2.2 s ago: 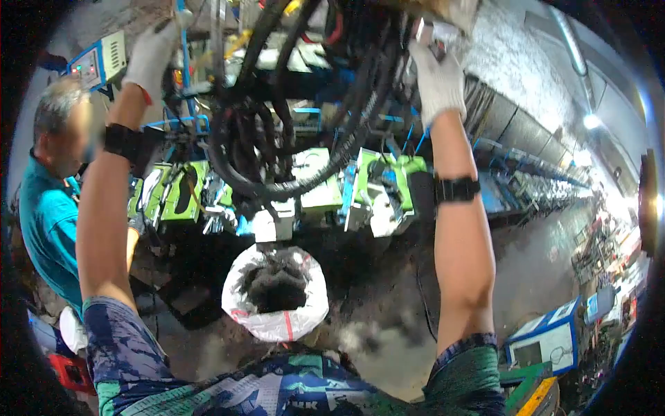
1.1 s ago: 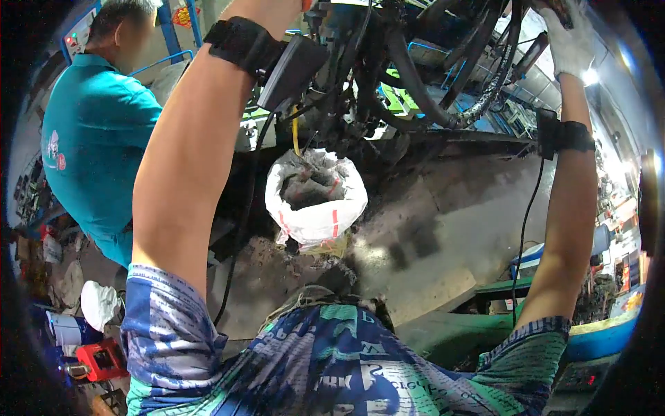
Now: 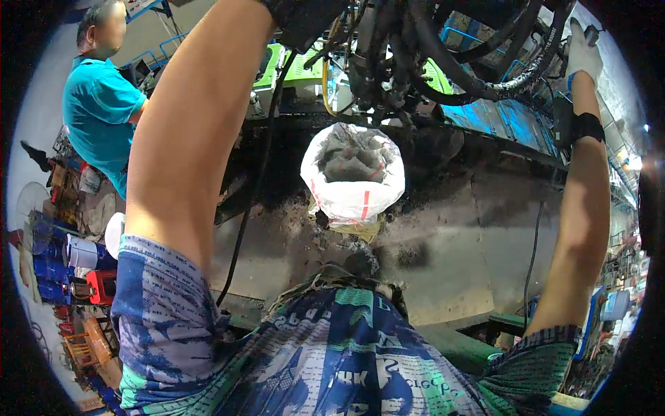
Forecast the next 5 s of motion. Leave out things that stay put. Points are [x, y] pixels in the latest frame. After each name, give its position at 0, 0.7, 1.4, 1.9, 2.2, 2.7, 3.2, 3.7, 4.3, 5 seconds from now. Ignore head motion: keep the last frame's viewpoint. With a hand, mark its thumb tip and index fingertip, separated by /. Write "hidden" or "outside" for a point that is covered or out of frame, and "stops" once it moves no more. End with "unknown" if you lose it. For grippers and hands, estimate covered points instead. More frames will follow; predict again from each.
pouring machine head with hoses and control panel: [442, 21] [439, 22] [437, 10] outside outside outside outside outside stops

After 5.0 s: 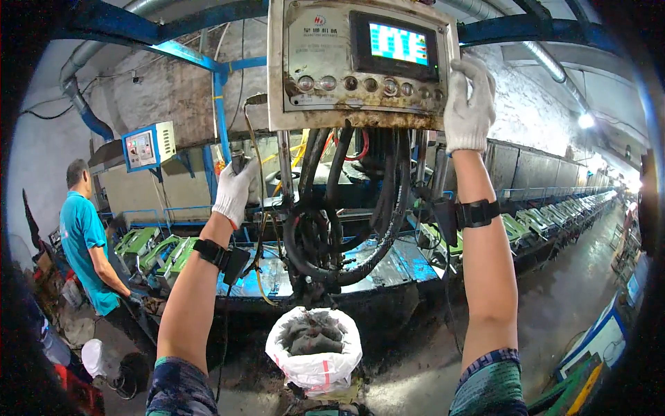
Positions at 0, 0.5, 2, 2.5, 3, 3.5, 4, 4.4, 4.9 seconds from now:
pouring machine head with hoses and control panel: [338, 190] [338, 191] [359, 186] [354, 224] [370, 229] [398, 235] [423, 234] [429, 230] [446, 226]
left hand: [255, 163]/[253, 169] [251, 163]/[249, 174] [303, 320]/[309, 315] [320, 329]/[324, 323] [334, 304]/[337, 298] [355, 302]/[355, 297] [366, 301]/[369, 295] [374, 291]/[382, 291] [394, 286]/[401, 286]
right hand: [457, 75]/[456, 64] [438, 158]/[442, 156] [437, 162]/[440, 167] [456, 175]/[455, 181] [468, 186]/[467, 197] [497, 192]/[494, 201] [516, 197]/[511, 204] [518, 195]/[513, 200] [528, 194]/[527, 198]

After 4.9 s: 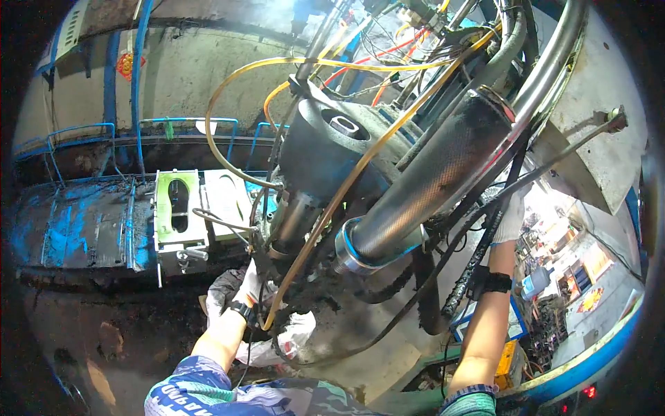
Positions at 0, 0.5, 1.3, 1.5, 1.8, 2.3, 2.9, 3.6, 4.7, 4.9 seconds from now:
pouring machine head with hoses and control panel: [369, 187] [390, 185] [409, 189] [414, 189] [420, 191] [424, 189] [419, 181] [446, 179] stops
small black nozzle: hidden hidden hidden hidden hidden hidden hidden [417, 283] outside outside
left hand: [257, 261]/[268, 260] [281, 255]/[291, 253] [320, 250]/[327, 250] [327, 247]/[336, 247] [339, 245]/[348, 247] [355, 243]/[363, 245] [365, 239]/[373, 240] [416, 274]/[419, 275] outside outside
right hand: [516, 186]/[507, 188] [517, 185]/[506, 187] [518, 189]/[511, 191] [518, 190]/[510, 192] [517, 191]/[510, 188] [514, 188]/[507, 188] [512, 187]/[507, 190] [493, 259]/[490, 257] outside outside

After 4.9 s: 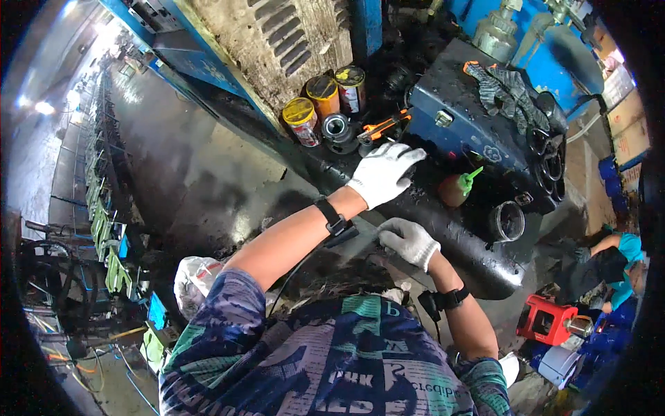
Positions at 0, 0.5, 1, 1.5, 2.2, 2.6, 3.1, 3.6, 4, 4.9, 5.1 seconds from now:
round dark metal cap: [335, 127] [338, 127] [286, 127] [172, 254] [151, 283] [144, 287] [145, 293] hidden hidden hidden hidden
left hand: [407, 180]/[421, 152] [346, 143]/[335, 110] [283, 121]/[299, 117] [184, 258]/[177, 233] [151, 279]/[152, 279] [144, 290]/[145, 291] [151, 310]/[153, 309] [158, 321]/[157, 324] [145, 298]/[145, 297] [155, 318]/[156, 321] [151, 312]/[154, 316]
right hand: [382, 235]/[382, 231] [374, 235]/[371, 231] [348, 229]/[345, 225] [202, 261]/[182, 228] [156, 284]/[151, 273] [144, 291]/[142, 286] [140, 290]/[136, 291] [144, 301]/[146, 304] [141, 289]/[136, 290] [143, 301]/[142, 304] [143, 296]/[139, 298]

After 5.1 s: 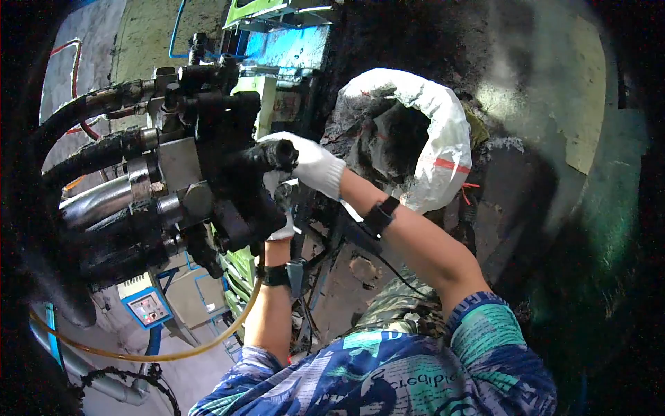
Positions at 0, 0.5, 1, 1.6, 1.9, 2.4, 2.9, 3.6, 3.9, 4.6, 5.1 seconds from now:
left hand: [262, 177]/[263, 169] [270, 186]/[266, 175] [269, 168]/[271, 162] [269, 189]/[259, 175] [263, 174]/[266, 162] [270, 187]/[272, 177] [269, 166]/[269, 159] [268, 180]/[266, 171] [263, 162]/[267, 154] [266, 173]/[265, 162] [262, 185]/[273, 174]
right hand: [268, 162]/[256, 146] [264, 163]/[260, 159] [272, 158]/[261, 144] [255, 138]/[250, 147] [273, 159]/[269, 136] [262, 156]/[253, 154] [270, 158]/[258, 137] [260, 142]/[258, 160] [273, 175]/[260, 148] [262, 149]/[270, 164] [259, 161]/[250, 147]

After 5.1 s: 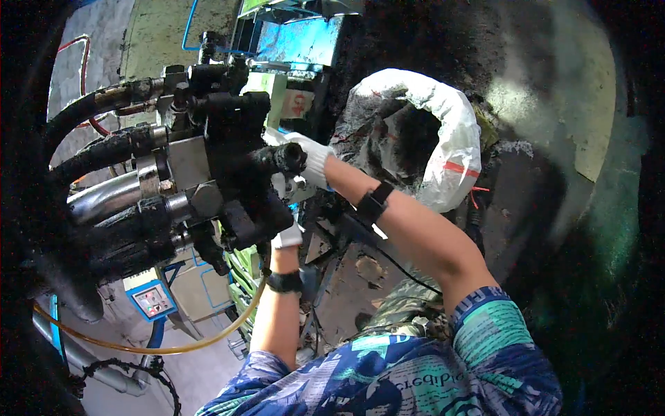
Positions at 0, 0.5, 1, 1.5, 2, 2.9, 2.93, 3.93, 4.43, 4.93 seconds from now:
pouring machine head with hoses and control panel: [104, 194] [104, 194] [38, 216] [77, 150] [92, 34] outside outside outside outside outside
left hand: [271, 182]/[282, 171] [280, 192]/[289, 183] [285, 174]/[282, 155] [320, 157]/[294, 130] [336, 116]/[323, 93] [351, 56]/[347, 43] [351, 54]/[346, 42] [360, 55]/[357, 45] [357, 53]/[352, 45] [359, 59]/[355, 52]
right hand: [269, 159]/[260, 144] [277, 144]/[281, 141] [413, 161]/[409, 165] [517, 251]/[507, 251] [494, 289]/[490, 291] [471, 305]/[465, 303] [470, 304]/[464, 302] [466, 302]/[460, 302] [464, 298]/[462, 297] [463, 295]/[462, 296]

